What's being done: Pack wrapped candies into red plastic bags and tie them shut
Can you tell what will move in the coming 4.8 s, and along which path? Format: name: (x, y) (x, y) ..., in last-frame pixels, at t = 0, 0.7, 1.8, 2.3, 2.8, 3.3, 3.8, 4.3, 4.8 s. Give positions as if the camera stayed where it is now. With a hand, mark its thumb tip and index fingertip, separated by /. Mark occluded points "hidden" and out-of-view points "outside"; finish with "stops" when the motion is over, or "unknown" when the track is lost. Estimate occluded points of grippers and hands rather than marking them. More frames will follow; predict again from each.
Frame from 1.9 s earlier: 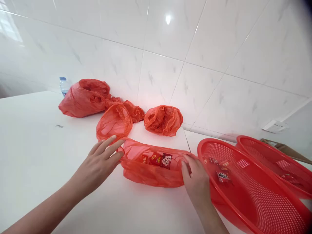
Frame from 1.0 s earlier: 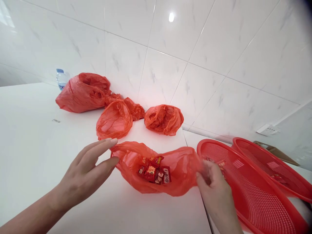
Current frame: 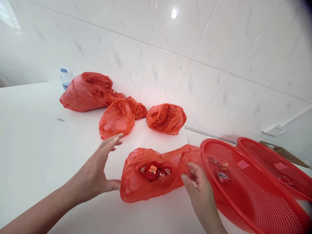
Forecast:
red plastic bag: (155, 174) (167, 162) (192, 144) (190, 147) (189, 149) (177, 150) (172, 156) (174, 154) (174, 160)
left hand: (125, 180)/(120, 140) (153, 147)/(152, 144) (153, 118)/(156, 118) unknown
right hand: (183, 174)/(187, 163) (204, 165)/(212, 175) (213, 122)/(199, 118) unknown

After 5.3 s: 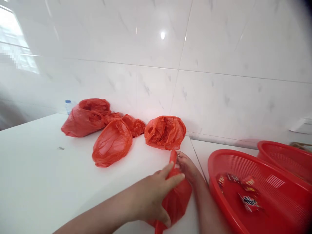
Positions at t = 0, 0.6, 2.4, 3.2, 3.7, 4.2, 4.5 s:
red plastic bag: (175, 197) (52, 164) (3, 176) stops
red plastic bag: (112, 142) (112, 142) (150, 198) (164, 203) (161, 201) (164, 201) (161, 204)
handful of wrapped candies: (241, 190) (241, 190) (241, 190) (241, 190) (230, 173) (218, 156) (166, 190)
left hand: (167, 211)/(181, 175) (41, 156)/(53, 144) (140, 185)/(149, 180) (140, 179)/(140, 163) (138, 230)/(146, 174) (142, 209)/(147, 174) (143, 209)/(148, 179)
right hand: (178, 158)/(174, 155) (171, 158)/(169, 157) (174, 196)/(166, 194) (239, 181)/(241, 174) unknown

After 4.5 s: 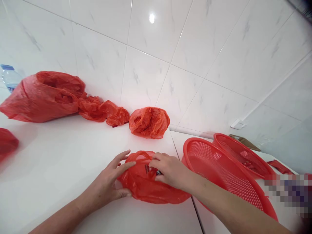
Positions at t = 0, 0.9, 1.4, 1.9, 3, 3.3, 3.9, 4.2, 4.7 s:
red plastic bag: (154, 181) (154, 177) (151, 177) (155, 176) (154, 145) (153, 162) (150, 172) (147, 152) (149, 158)
handful of wrapped candies: (155, 170) (146, 172) (146, 172) (146, 172) hidden hidden hidden hidden hidden
left hand: (132, 189)/(138, 164) (124, 191)/(137, 161) (127, 185)/(136, 161) (128, 167)/(126, 151) (140, 110)/(140, 95) (129, 124)/(130, 107) unknown
right hand: (158, 172)/(152, 167) (207, 157)/(210, 160) (171, 173)/(165, 166) (186, 193)/(180, 194) (205, 147)/(201, 143) (199, 152)/(203, 143) (160, 146)/(157, 144) (183, 133)/(183, 130) (198, 129)/(189, 137)

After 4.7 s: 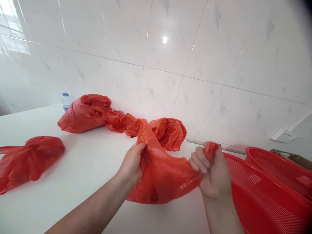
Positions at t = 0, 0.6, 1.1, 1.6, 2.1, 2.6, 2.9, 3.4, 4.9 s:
red plastic bag: (163, 172) (159, 192) (158, 191) (157, 187) (158, 192) (163, 196) (164, 195) (84, 155) (62, 150)
left hand: (150, 144)/(148, 143) (166, 162)/(163, 159) (160, 160)/(165, 164) (161, 159)/(161, 163) (160, 169)/(161, 178) (164, 219)/(165, 188) (154, 218)/(171, 185) (74, 160)/(87, 153) (131, 134)/(130, 127)
right hand: (219, 143)/(207, 151) (161, 160)/(161, 161) (177, 150)/(171, 160) (166, 161)/(164, 151) (171, 156)/(168, 152) (172, 159)/(171, 160) (172, 161)/(171, 162) (170, 164)/(168, 164) (168, 166)/(165, 168)

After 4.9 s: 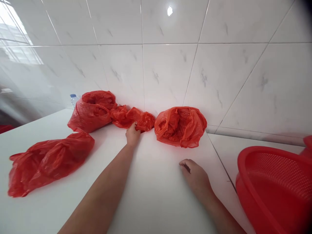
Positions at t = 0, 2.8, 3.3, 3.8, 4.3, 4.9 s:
red plastic bag: (141, 120) (185, 184) (176, 209) (179, 205) (176, 192) (180, 208)
left hand: (139, 130)/(137, 122) (168, 190)/(176, 190) unknown
right hand: (184, 167)/(180, 168) (184, 193)/(174, 180) (179, 196)/(179, 193) unknown

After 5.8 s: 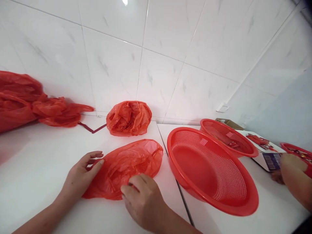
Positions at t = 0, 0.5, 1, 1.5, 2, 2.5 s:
red plastic bag: (127, 168) (128, 166) (129, 163) (127, 160) stops
left hand: (103, 160)/(103, 155) (105, 153)/(106, 152) (102, 155)/(104, 152) (98, 159)/(100, 153) stops

